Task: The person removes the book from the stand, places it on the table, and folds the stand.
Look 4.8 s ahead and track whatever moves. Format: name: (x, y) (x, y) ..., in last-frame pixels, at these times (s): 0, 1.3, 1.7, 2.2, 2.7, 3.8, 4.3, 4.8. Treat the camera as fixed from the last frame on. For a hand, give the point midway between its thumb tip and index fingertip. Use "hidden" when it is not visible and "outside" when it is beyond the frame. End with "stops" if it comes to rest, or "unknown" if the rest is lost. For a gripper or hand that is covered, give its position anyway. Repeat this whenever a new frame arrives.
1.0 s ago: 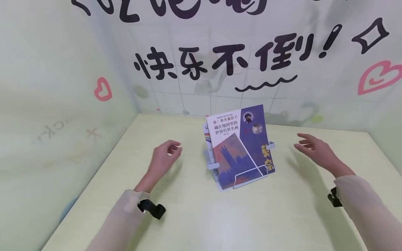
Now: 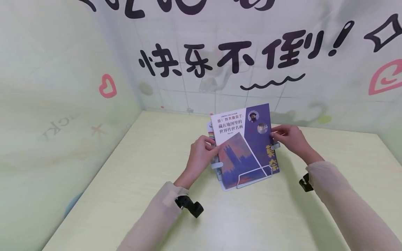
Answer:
purple and white art book: (245, 146) (247, 133) (263, 112) (309, 146) (335, 186) (347, 202) (337, 201) (337, 201)
left hand: (213, 146) (212, 136) (223, 115) (267, 138) (289, 175) (293, 189) (265, 174) (207, 153)
right hand: (265, 133) (269, 124) (289, 108) (336, 138) (354, 175) unknown

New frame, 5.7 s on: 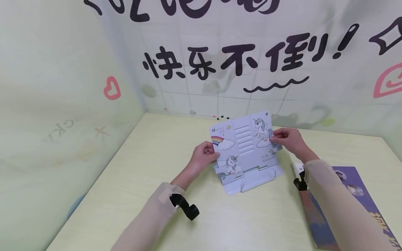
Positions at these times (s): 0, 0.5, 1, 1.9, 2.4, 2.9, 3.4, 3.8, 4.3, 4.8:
light blue unicorn book stand: (246, 151) (242, 154) (242, 156) (244, 155) (244, 156) (243, 159) (244, 160) (246, 161) (248, 163) (253, 166)
left hand: (212, 152) (217, 159) (220, 162) (220, 161) (221, 162) (227, 171) (236, 175) (221, 160) (221, 139) (241, 134)
right hand: (265, 137) (255, 132) (254, 131) (256, 170) (256, 169) (256, 164) (256, 159) (258, 163) (235, 178) (247, 174)

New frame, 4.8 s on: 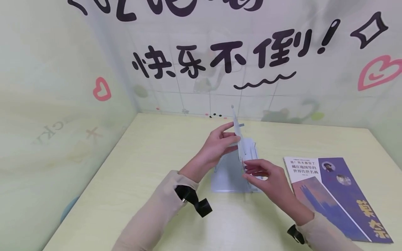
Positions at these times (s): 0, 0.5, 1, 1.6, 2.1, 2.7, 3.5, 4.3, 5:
light blue unicorn book stand: (238, 158) (249, 156) (251, 156) (251, 156) (250, 156) (250, 155) (232, 154) (226, 162) (225, 163)
left hand: (231, 130) (250, 127) (219, 154) (228, 166) (227, 168) (236, 159) (213, 137) (190, 163) (189, 166)
right hand: (238, 170) (254, 169) (257, 169) (257, 170) (257, 170) (255, 169) (224, 172) (204, 185) (208, 183)

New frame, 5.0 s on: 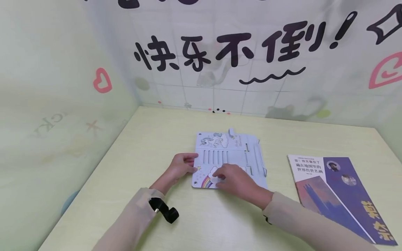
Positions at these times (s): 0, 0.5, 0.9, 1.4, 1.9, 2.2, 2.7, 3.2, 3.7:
left hand: (192, 163) (192, 162) (192, 162) (192, 162) (192, 163) (192, 163) (193, 153) (222, 128) (226, 130)
right hand: (210, 180) (258, 169) (260, 169) (258, 168) (251, 171) (248, 173) (245, 178) (233, 198) (233, 196)

